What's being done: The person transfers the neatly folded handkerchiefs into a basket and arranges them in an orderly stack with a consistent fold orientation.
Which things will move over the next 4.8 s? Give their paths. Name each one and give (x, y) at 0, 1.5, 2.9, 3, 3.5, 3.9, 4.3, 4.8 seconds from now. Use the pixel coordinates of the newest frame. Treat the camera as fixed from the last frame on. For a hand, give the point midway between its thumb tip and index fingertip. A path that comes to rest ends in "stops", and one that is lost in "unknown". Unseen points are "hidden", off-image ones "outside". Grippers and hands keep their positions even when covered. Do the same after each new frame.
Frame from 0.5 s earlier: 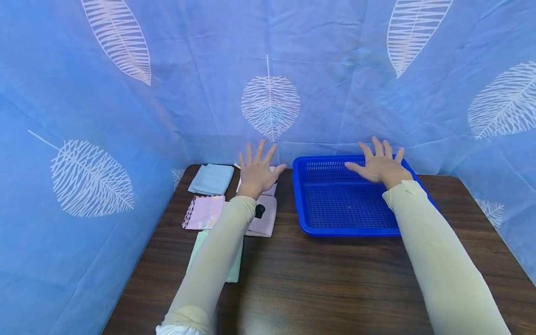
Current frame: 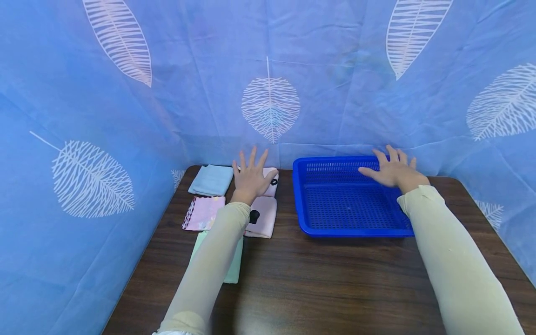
right hand: (374, 158) (399, 175) (422, 187) (422, 187) (423, 190) stops

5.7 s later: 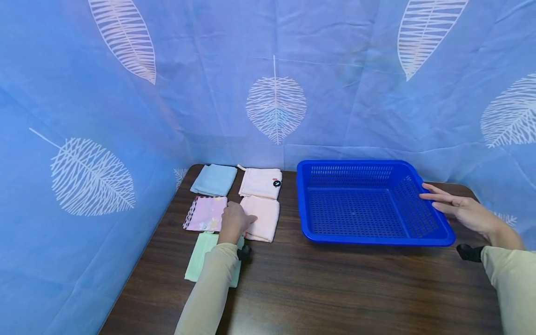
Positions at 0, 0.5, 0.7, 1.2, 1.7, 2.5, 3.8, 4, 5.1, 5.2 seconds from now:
folded pale pink handkerchief: (260, 219) (260, 218) (260, 218) (260, 218) (257, 215) (255, 199) (291, 178) (297, 177) (323, 175) (325, 175)
left hand: (252, 213) (255, 215) (252, 212) (252, 208) (250, 203) (251, 186) (287, 168) (294, 165) (320, 164) (322, 164)

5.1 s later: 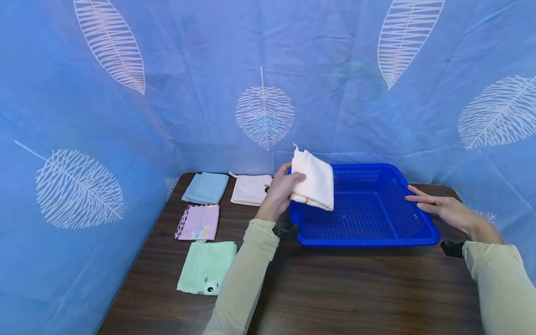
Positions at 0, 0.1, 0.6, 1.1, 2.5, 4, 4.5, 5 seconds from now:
folded pale pink handkerchief: (312, 180) (315, 180) (324, 180) (330, 183) (347, 192) (341, 206) stops
left hand: (309, 169) (311, 169) (321, 171) (330, 174) (346, 185) (332, 191) (330, 188) (327, 184)

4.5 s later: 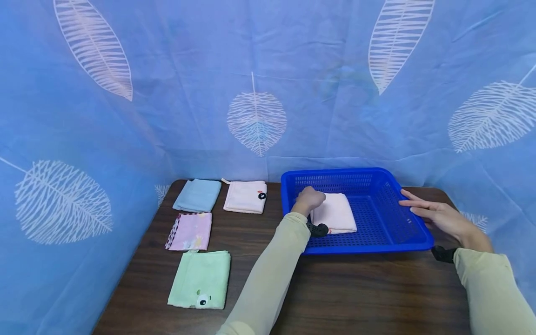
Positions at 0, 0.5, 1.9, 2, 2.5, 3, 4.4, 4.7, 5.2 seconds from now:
left hand: (324, 193) (321, 189) (326, 173) (324, 171) (310, 164) unknown

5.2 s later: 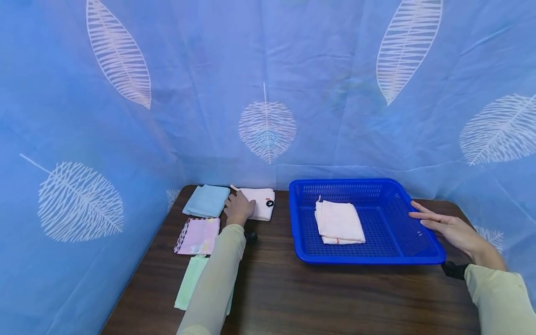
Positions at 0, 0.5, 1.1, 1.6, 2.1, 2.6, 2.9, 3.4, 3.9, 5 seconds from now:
folded pale pink handkerchief with black eye patch: (257, 203) (257, 203) (257, 203) (256, 205) (256, 204) (257, 204) (257, 205) (258, 205) (258, 203) (259, 179)
left hand: (251, 195) (251, 203) (251, 207) (250, 206) (253, 208) (255, 208) (255, 208) (254, 206) (252, 200) (256, 173)

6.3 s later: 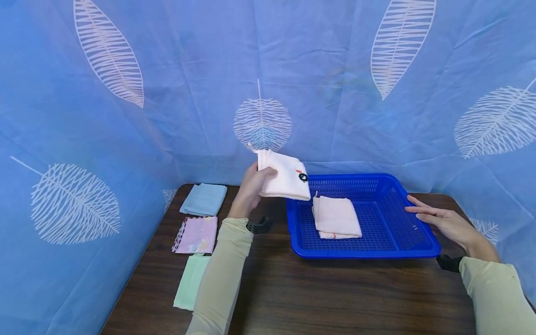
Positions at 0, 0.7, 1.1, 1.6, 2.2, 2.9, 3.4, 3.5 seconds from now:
folded pale pink handkerchief with black eye patch: (283, 175) (300, 174) (311, 177) (320, 179) (332, 187) (336, 191) (339, 196) (339, 196)
left hand: (281, 166) (297, 162) (306, 166) (319, 170) (330, 175) (334, 182) (339, 187) (339, 187)

